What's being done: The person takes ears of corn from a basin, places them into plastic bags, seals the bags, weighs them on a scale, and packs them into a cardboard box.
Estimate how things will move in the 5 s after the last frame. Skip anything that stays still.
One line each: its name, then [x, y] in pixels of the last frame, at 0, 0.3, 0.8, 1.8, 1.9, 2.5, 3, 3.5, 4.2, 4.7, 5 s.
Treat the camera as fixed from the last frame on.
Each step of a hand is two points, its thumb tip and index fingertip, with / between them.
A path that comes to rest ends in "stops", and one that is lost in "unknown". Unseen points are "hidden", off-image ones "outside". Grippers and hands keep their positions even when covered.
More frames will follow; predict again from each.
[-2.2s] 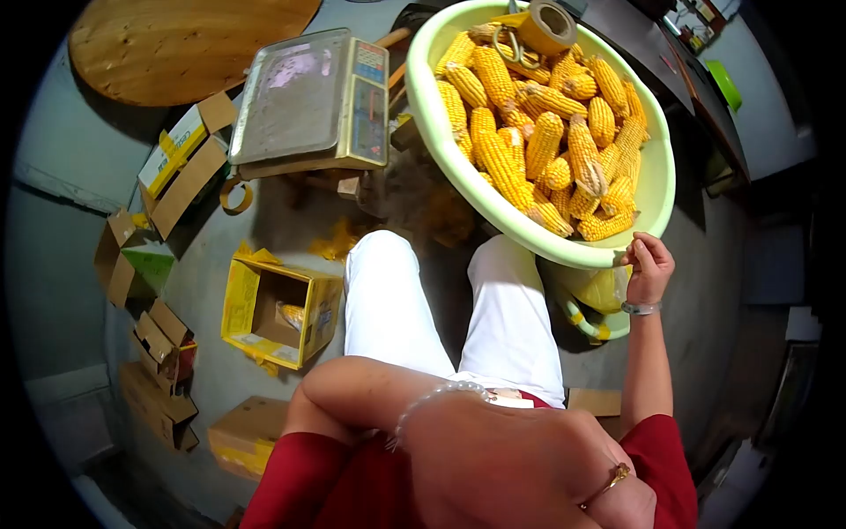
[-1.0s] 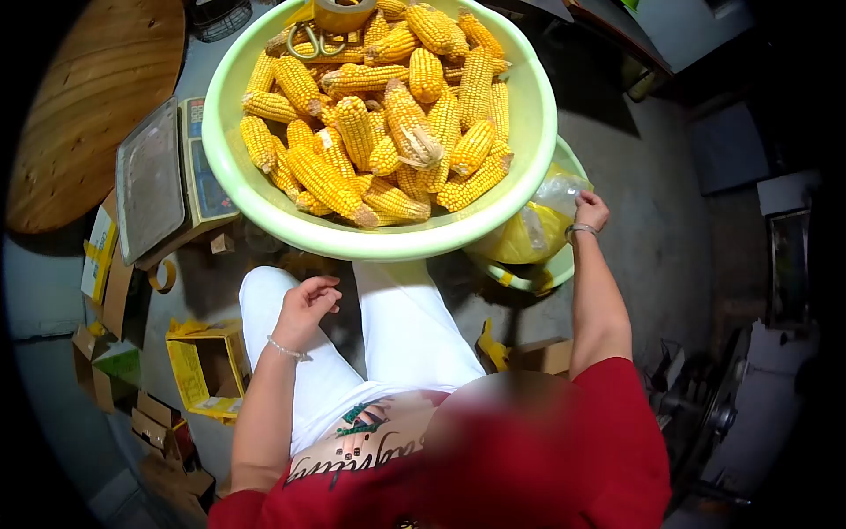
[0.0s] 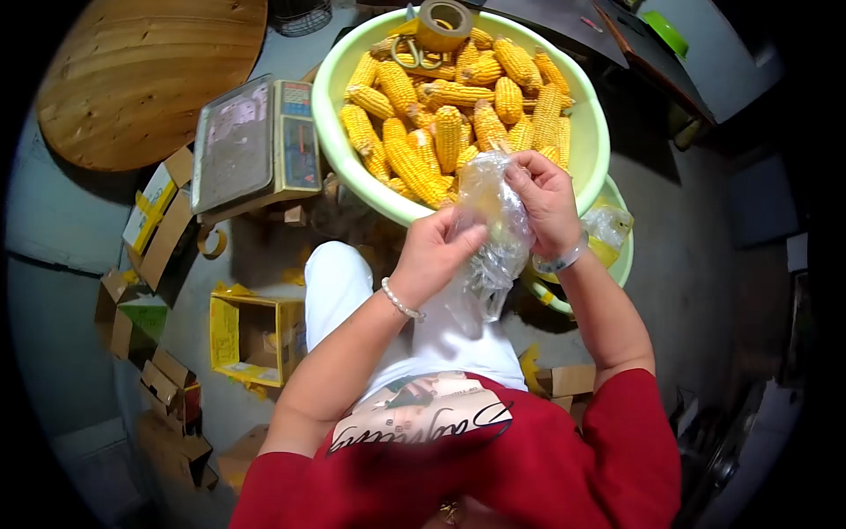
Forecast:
clear plastic bag: [489, 235] [439, 226] [436, 243] [466, 195] [462, 193] [450, 185] [472, 189] [503, 185] [502, 185] [504, 194] [506, 193]
short yellow corn ear: [508, 101] [508, 101] [508, 101] [508, 101] [508, 101] [508, 101] [508, 101] [508, 101] [508, 98] [498, 114] [500, 121]
left hand: [484, 234]/[480, 208] [387, 205]/[393, 220] [417, 214]/[422, 222] [422, 187]/[414, 191] [421, 183]/[413, 187] [414, 155]/[417, 149] [445, 173]/[433, 169] [459, 171]/[445, 180] [464, 181]/[441, 183] [466, 183]/[442, 185] [458, 180]/[445, 184]
right hand: [508, 165]/[501, 163] [507, 166]/[512, 148] [451, 214]/[441, 204] [451, 209]/[450, 199] [448, 205]/[447, 187] [475, 209]/[465, 188] [495, 211]/[488, 196] [538, 133]/[534, 131] [496, 108]/[518, 96] [495, 128]/[509, 120] [500, 137]/[509, 113]

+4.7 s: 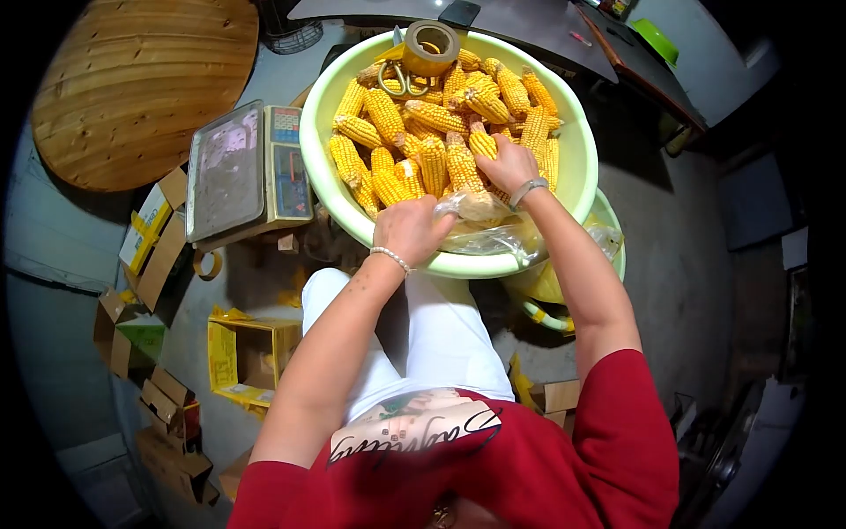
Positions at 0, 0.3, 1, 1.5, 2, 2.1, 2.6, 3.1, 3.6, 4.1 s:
clear plastic bag: [489, 227] [491, 227] [494, 234] [474, 226] [470, 226] [471, 227] [472, 229] [471, 229] [467, 218] [438, 219]
deep yellow corn ear: hidden hidden hidden hidden hidden hidden hidden hidden [513, 163] [446, 218]
long yellow corn ear: [534, 135] [534, 135] [529, 146] [535, 152] [511, 121] stops
left hand: [451, 219]/[428, 220] [443, 216]/[430, 219] [446, 234]/[439, 229] [426, 205]/[421, 226] [425, 211]/[423, 224] [428, 211]/[424, 224] [430, 224]/[426, 230] [431, 224]/[426, 230] [428, 193]/[436, 207] [428, 193]/[435, 199]
right hand: [481, 158]/[496, 149] [486, 167]/[496, 140] [527, 145]/[529, 129] [530, 148]/[540, 131] [495, 144]/[478, 119] [489, 148]/[482, 118] [485, 122]/[494, 108] [476, 152]/[489, 141] [519, 185]/[498, 160] [454, 235]/[451, 205]

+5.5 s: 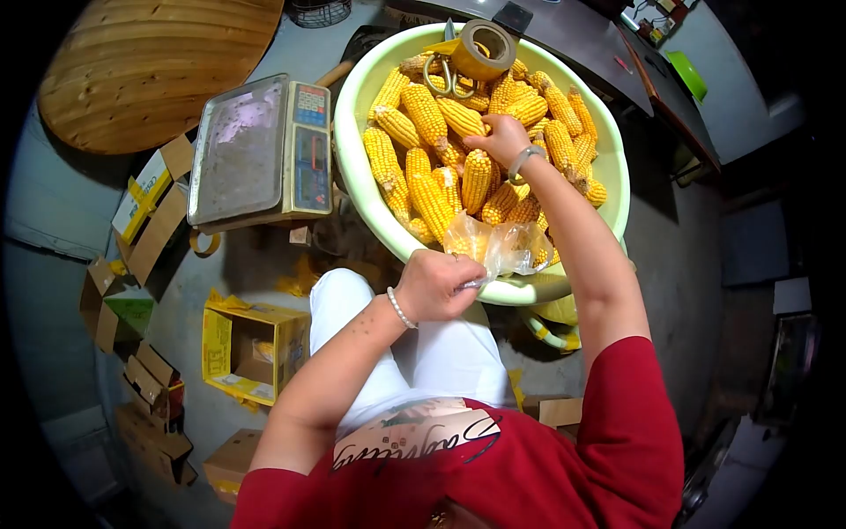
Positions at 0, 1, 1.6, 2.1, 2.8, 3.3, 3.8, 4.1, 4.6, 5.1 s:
clear plastic bag: [497, 247] [496, 254] [503, 251] [494, 260] [495, 258] [470, 249] [470, 238] [486, 243] [485, 248] [324, 191]
deep yellow corn ear: hidden hidden hidden hidden hidden hidden [478, 235] [473, 232] [472, 236] [340, 206]
plump yellow corn ear: hidden hidden hidden hidden [486, 225] [462, 239] [454, 245] [455, 243] [463, 255] [348, 228]
stubby yellow corn ear: [476, 180] hidden [443, 160] [493, 179] [493, 179] [493, 179] [493, 179] [493, 179] [493, 179] hidden
left hand: [472, 283]/[479, 278] [469, 281]/[478, 272] [474, 273]/[479, 265] [479, 249]/[477, 244] [455, 201]/[468, 209] [440, 198]/[459, 198] [432, 189]/[450, 189] [436, 186]/[452, 195] [429, 199]/[422, 196] [234, 135]/[249, 144]
right hand: [464, 139]/[485, 131] [434, 216]/[425, 204] [470, 165]/[455, 151] [404, 188]/[422, 165] [491, 255]/[469, 203] [471, 253]/[471, 215] [497, 257]/[479, 215] [558, 242]/[553, 249] [576, 234]/[572, 234] [436, 98]/[439, 96]

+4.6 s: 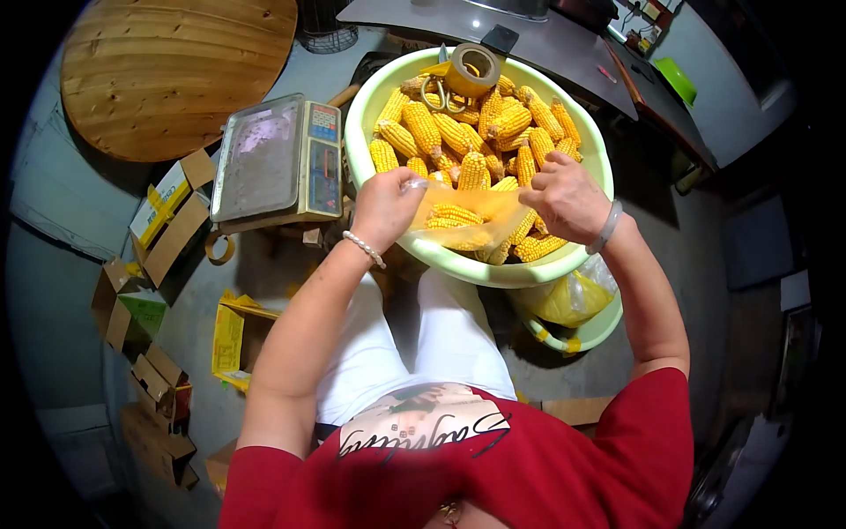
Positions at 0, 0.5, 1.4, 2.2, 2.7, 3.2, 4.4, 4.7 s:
clear plastic bag: [465, 218] [327, 165] [231, 157] [221, 165] stops
deep yellow corn ear: [457, 216] [351, 184] [246, 154] stops
plump yellow corn ear: [451, 231] [358, 200] [254, 167] stops
left hand: [421, 186]/[416, 185] [271, 128]/[281, 136] [203, 163]/[205, 165] [209, 177]/[195, 182] [331, 281]/[332, 283] [345, 289]/[344, 289] [327, 297]/[326, 297] [323, 301]/[324, 300]
right hand: [545, 207]/[542, 207] [418, 100]/[420, 99] [280, 121]/[283, 126] [300, 157]/[289, 157] [357, 225]/[352, 217] stops

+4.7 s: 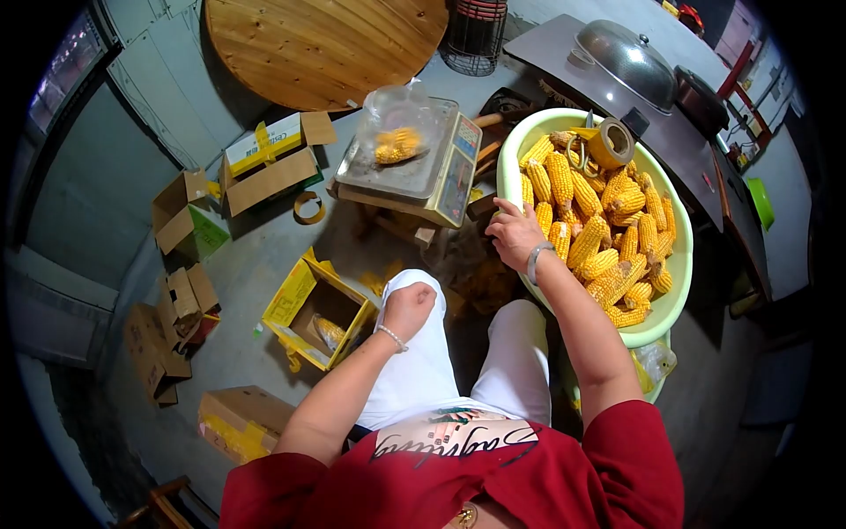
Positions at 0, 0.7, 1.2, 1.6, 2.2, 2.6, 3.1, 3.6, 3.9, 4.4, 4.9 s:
clear plastic bag: [397, 128] [397, 128] [397, 128] [403, 118] [400, 121] [410, 117] [418, 120] [533, 106] [617, 195] [611, 273] [604, 281]
deep yellow corn ear: [397, 138] [397, 138] [397, 138] [397, 138] [399, 136] [404, 135] [409, 133] [507, 120] [590, 204] [585, 275] [578, 276]
plump yellow corn ear: [397, 152] [397, 152] [397, 152] [397, 152] [396, 153] [399, 151] [405, 147] [488, 137] [571, 223] [568, 286] [561, 281]
left hand: [432, 295]/[430, 295] [433, 293]/[432, 298] [412, 226]/[412, 233] [381, 149]/[357, 150] [376, 114]/[356, 109] [399, 90]/[382, 81] [419, 85]/[417, 87] [531, 46]/[529, 48] [621, 141]/[619, 141] [628, 234]/[623, 233] [623, 253]/[629, 248]
right hand: [498, 242]/[492, 236] [496, 241]/[490, 236] [494, 240]/[490, 237] [494, 237]/[490, 236] [495, 238]/[490, 235] [495, 239]/[490, 234] [498, 238]/[492, 236] [556, 218]/[555, 207] [619, 227]/[643, 196] [600, 262]/[597, 244] [601, 249]/[595, 257]

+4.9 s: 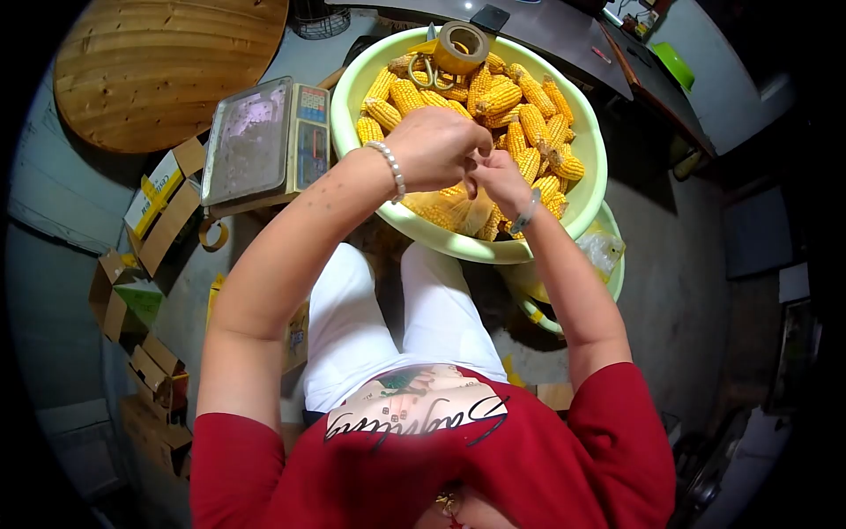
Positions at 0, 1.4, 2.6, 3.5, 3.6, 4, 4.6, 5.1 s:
clear plastic bag: [447, 204] [452, 204] [458, 205] [463, 208] [458, 205] [386, 171] [241, 333] [241, 347]
deep yellow corn ear: [447, 201] [454, 205] [459, 205] [467, 209] [461, 206] [397, 181] [248, 334] [246, 348]
plump yellow corn ear: [434, 212] [444, 217] [452, 218] [460, 223] [455, 220] [391, 200] [250, 346] [247, 358]
left hand: [469, 161]/[477, 152] [460, 170]/[470, 168] [457, 165]/[464, 160] [474, 180]/[473, 176] [471, 176]/[466, 179] [387, 131]/[389, 135] [236, 307]/[237, 309] [233, 336]/[234, 338]
right hand: [457, 163]/[455, 174] [475, 173]/[473, 171] [459, 180]/[458, 181] [471, 168]/[466, 167] [477, 161]/[469, 152] [484, 183]/[476, 179] [453, 208]/[447, 208] [454, 209]/[450, 208]

